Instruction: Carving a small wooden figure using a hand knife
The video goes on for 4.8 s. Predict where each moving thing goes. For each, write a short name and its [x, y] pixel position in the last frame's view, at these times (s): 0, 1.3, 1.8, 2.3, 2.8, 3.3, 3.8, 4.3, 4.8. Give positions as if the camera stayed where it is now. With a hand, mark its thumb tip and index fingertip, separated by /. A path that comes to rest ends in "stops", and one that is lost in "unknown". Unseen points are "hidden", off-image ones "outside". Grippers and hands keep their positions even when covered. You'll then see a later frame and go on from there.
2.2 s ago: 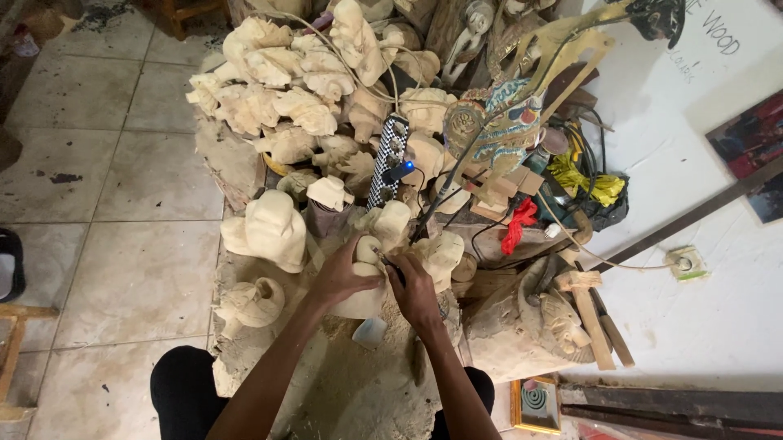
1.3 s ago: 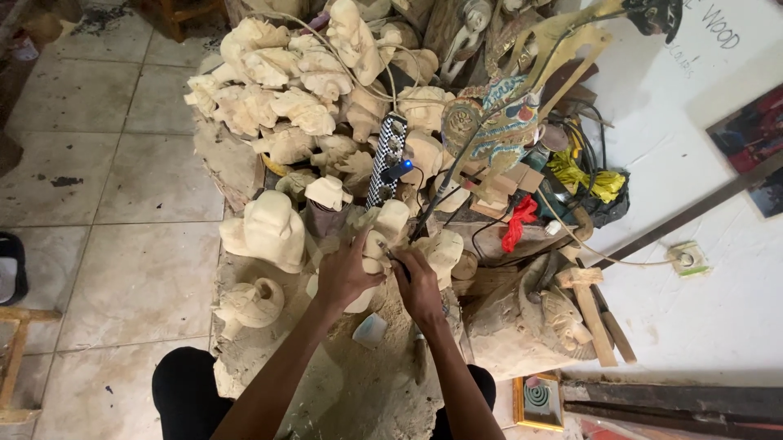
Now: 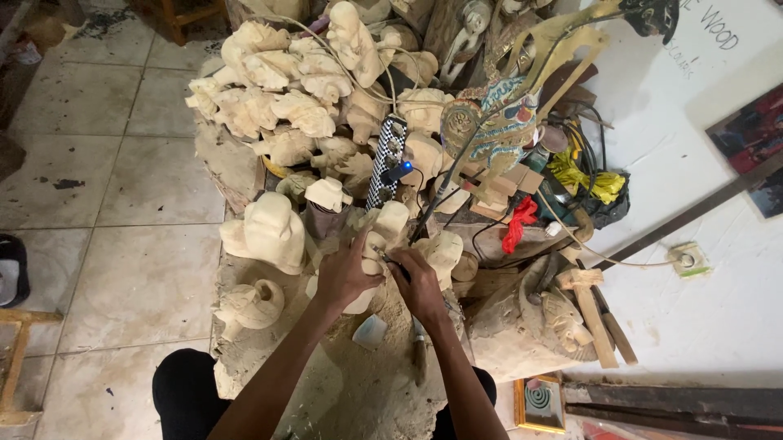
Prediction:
right hand: [389, 261]/[386, 254] [386, 267]/[384, 260] [388, 272]/[387, 267] [387, 274]/[386, 270] [389, 271]/[386, 267] [391, 267]/[388, 263] [396, 263]/[396, 255] stops

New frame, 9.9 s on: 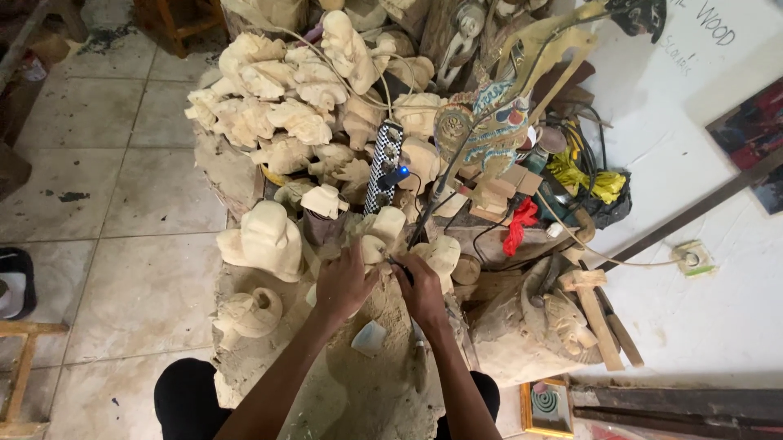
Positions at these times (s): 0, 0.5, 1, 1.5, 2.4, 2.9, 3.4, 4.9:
dark slim carving tool: [401, 266] [397, 260] [397, 254] [396, 251] [394, 257] [396, 256] [399, 252] [394, 264]

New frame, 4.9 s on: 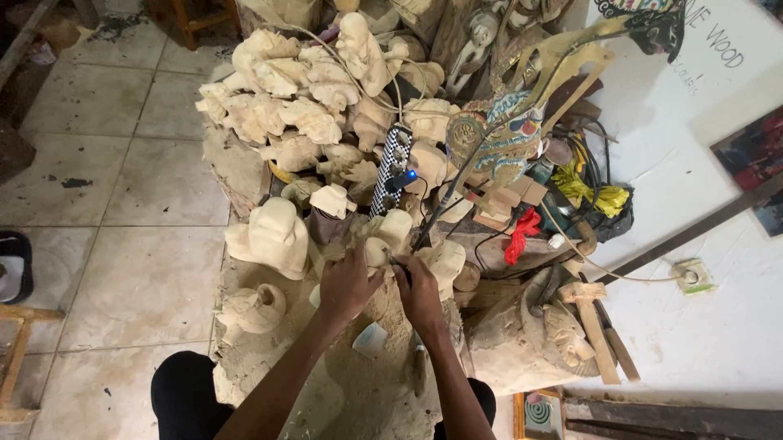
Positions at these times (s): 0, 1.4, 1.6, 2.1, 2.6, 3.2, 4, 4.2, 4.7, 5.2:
dark slim carving tool: [401, 266] [402, 263] [404, 261] [404, 253] [404, 254] [397, 267] [392, 270] [391, 272] [398, 277] [405, 283]
left hand: [384, 269]/[363, 236] [384, 271]/[365, 238] [385, 273]/[367, 238] [385, 274]/[368, 241] [386, 274]/[368, 241] [385, 277]/[368, 240] [379, 285]/[364, 238] stops
right hand: [395, 264]/[395, 258] [397, 263]/[396, 258] [398, 264]/[397, 259] [398, 253]/[394, 253] [395, 253]/[393, 255] [391, 267]/[390, 263] [389, 268]/[389, 262] [385, 271]/[383, 264] [387, 278]/[386, 270] [395, 284]/[393, 277]

